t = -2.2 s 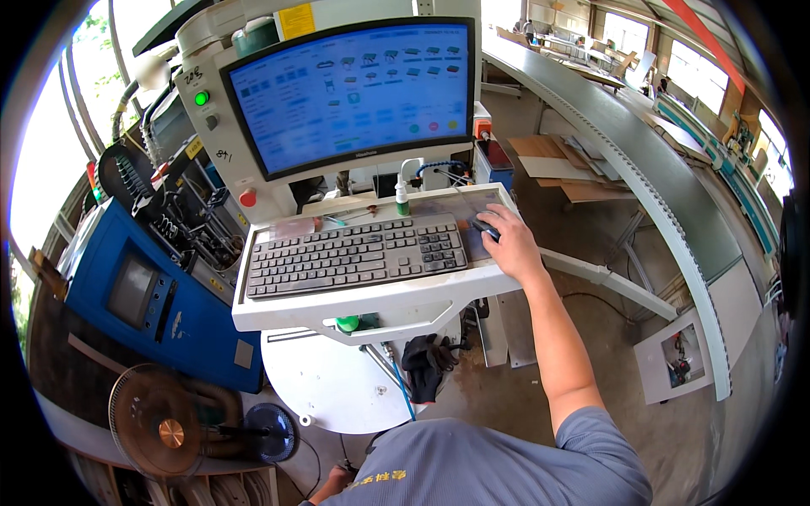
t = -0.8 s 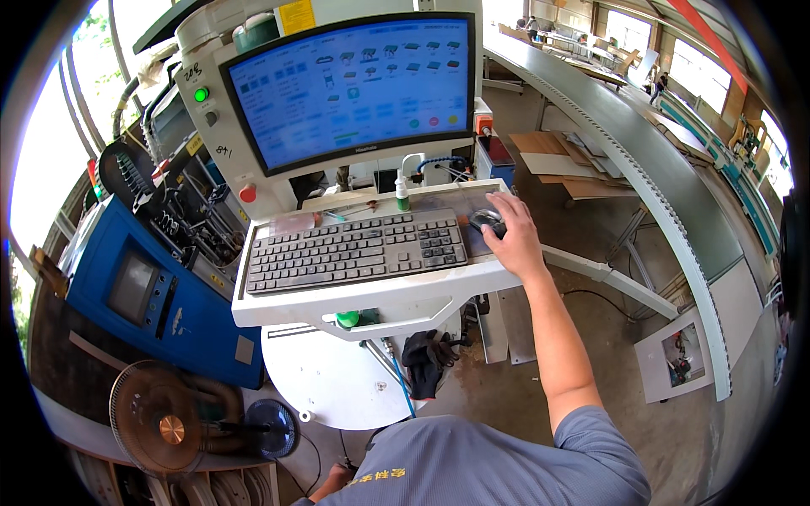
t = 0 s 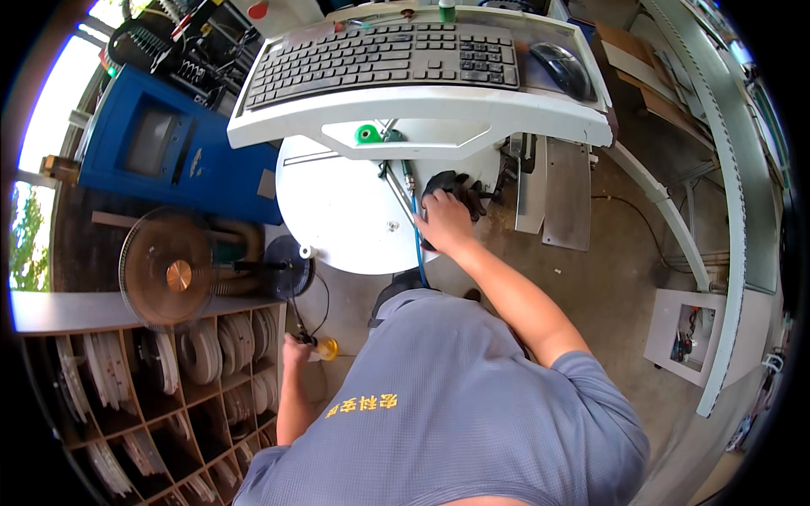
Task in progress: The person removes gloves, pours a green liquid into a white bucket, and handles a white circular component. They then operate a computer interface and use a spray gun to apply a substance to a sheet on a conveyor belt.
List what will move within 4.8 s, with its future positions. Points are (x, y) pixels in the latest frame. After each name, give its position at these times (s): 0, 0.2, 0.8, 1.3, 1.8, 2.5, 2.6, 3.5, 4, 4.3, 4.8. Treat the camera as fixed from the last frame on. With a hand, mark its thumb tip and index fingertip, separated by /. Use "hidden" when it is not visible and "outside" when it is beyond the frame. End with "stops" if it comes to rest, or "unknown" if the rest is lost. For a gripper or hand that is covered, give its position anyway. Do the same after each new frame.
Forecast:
pump oil can with yellow bottle and long black spout: (316, 347) (287, 337) (283, 328) (389, 279) (584, 341) (584, 432) (586, 433) (606, 419) (599, 412) (603, 402) (611, 394)
green air blow gun with blue hose: (406, 171) (409, 164) (425, 213) (566, 291) (560, 491) outside outside outside outside outside outside
left hand: (312, 345)/(296, 340) (275, 341)/(260, 333) (268, 336)/(248, 323) (361, 284)/(355, 254) (581, 324)/(602, 316) (596, 421)/(609, 427) (598, 424)/(607, 431) (615, 414)/(622, 418) (607, 406)/(616, 409) (613, 396)/(623, 400) (619, 387)/(630, 388)
right hand: (419, 218)/(429, 207) (406, 190)/(415, 170) (442, 216)/(437, 220) (527, 310)/(518, 306) (508, 439)/(513, 423) (518, 480)/(528, 464) (514, 480)/(523, 465) (539, 473)/(550, 462) (541, 470)/(552, 460) (543, 464)/(552, 451) (544, 455)/(555, 442)

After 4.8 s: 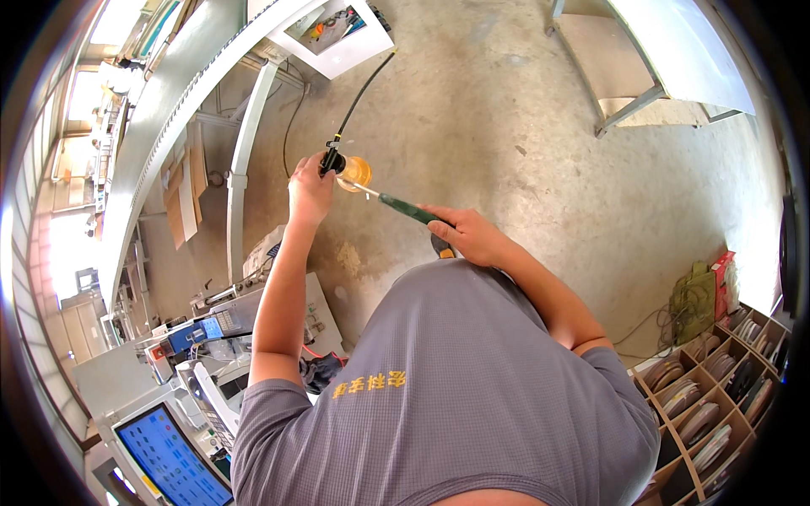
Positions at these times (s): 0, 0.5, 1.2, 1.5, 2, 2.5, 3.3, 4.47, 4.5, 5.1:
pump oil can with yellow bottle and long black spout: (347, 170) (344, 161) (335, 157) (334, 161) (337, 165) (334, 169) (340, 178) (349, 194) stops
green air blow gun with blue hose: (405, 207) (429, 181) (420, 199) (425, 201) (429, 208) (423, 199) (454, 165) (483, 146) (483, 146) (423, 199)
left hand: (330, 173)/(326, 155) (326, 171)/(324, 152) (319, 162)/(316, 145) (318, 166)/(313, 151) (322, 171)/(317, 155) (320, 173)/(317, 157) (325, 183)/(324, 166) (334, 199)/(335, 182) stops
right hand: (434, 224)/(423, 207) (450, 195)/(437, 190) (446, 218)/(433, 201) (446, 222)/(436, 206) (453, 221)/(442, 212) (450, 219)/(436, 202) (474, 194)/(468, 178) (499, 168)/(490, 158) (499, 168)/(490, 158) (451, 219)/(439, 209)

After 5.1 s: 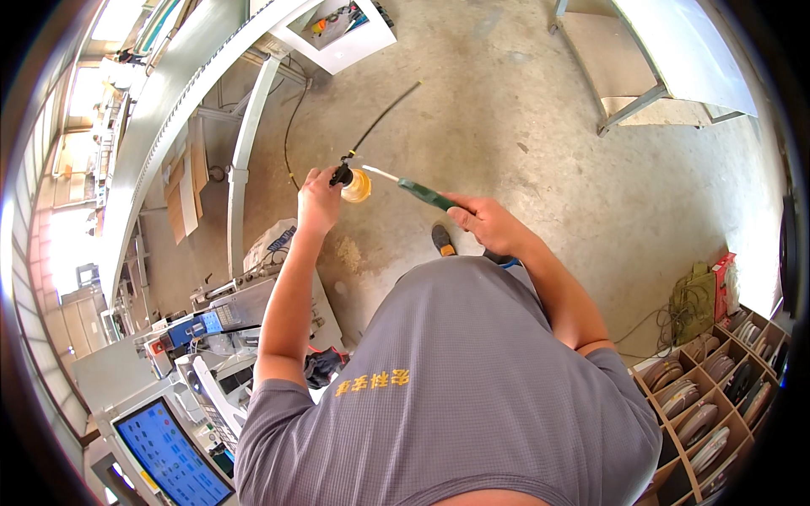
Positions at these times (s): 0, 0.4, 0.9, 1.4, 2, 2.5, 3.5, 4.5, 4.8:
pump oil can with yellow bottle and long black spout: (351, 182) (338, 185) (328, 176) (319, 171) (307, 176) (279, 177) (284, 175) (298, 215) (310, 175)
green air blow gun with blue hose: (425, 194) (408, 206) (418, 188) (429, 178) (440, 189) (425, 185) (394, 211) (513, 209) hidden
left hand: (337, 186)/(338, 170) (324, 188)/(321, 173) (309, 188)/(305, 172) (293, 188)/(292, 170) (276, 190)/(278, 181) (248, 201)/(251, 193) (252, 195)/(255, 189) (277, 222)/(270, 212) (289, 182)/(283, 176)
right hand: (452, 214)/(441, 203) (436, 220)/(424, 207) (443, 195)/(429, 198) (453, 183)/(441, 195) (469, 193)/(455, 220) (458, 188)/(453, 212) (424, 219)/(410, 213) (495, 200)/(498, 202) (476, 176)/(481, 168)

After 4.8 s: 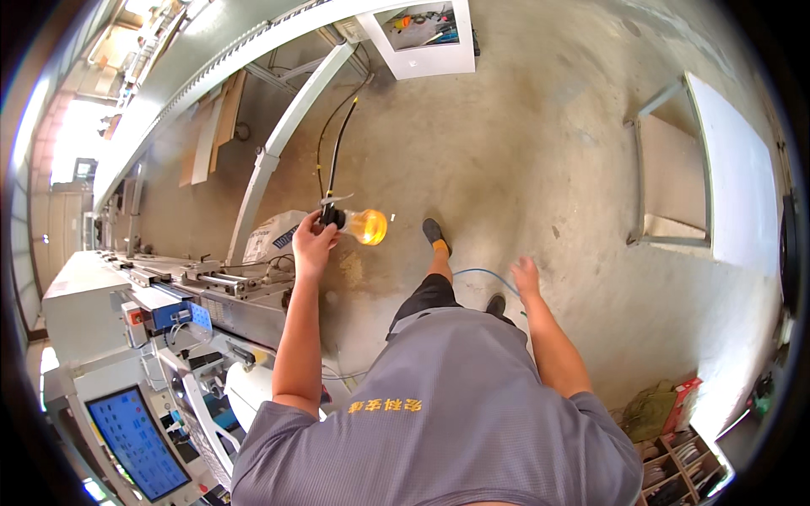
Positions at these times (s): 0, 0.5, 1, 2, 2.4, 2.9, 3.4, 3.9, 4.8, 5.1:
pump oil can with yellow bottle and long black spout: (356, 224) (358, 109) (364, 7) (366, 9) (365, 21) stops
left hand: (331, 225)/(325, 212) (350, 118)/(339, 105) (310, 55)/(307, 55) (341, 15)/(344, 14) stops
right hand: (511, 265)/(518, 256) (356, 123)/(360, 99) (361, 17)/outside (360, 3)/(352, 0) (364, 14)/(359, 11) (363, 16)/(360, 14) (363, 14)/(357, 9) stops

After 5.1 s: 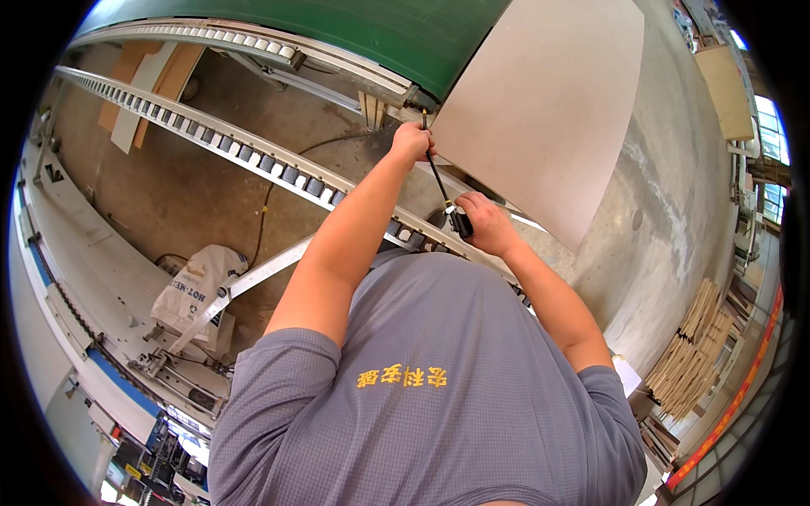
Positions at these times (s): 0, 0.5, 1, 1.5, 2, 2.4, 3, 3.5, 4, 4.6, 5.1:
pump oil can with yellow bottle and long black spout: (457, 221) (459, 219) (460, 216) (457, 218) (457, 217) (456, 216) (452, 211) (446, 207) (458, 218) stops

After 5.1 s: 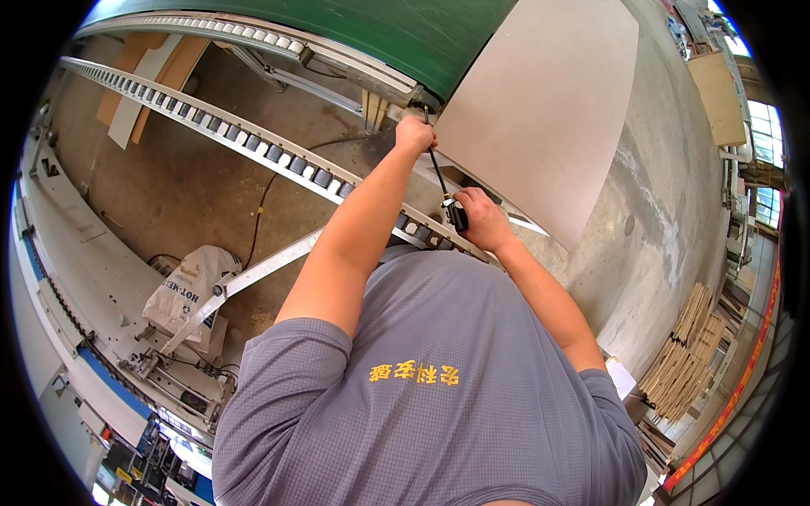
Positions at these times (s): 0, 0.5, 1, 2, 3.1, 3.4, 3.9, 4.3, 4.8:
pump oil can with yellow bottle and long black spout: (456, 216) (453, 216) (454, 216) (461, 218) (453, 216) (454, 216) (453, 214) (453, 215) (490, 227)
right hand: (460, 224)/(458, 199) (463, 223)/(459, 202) (461, 224)/(457, 201) (465, 225)/(462, 204) (459, 225)/(456, 203) (460, 226)/(455, 201) (459, 224)/(456, 200) (460, 225)/(456, 202) (483, 233)/(482, 203)

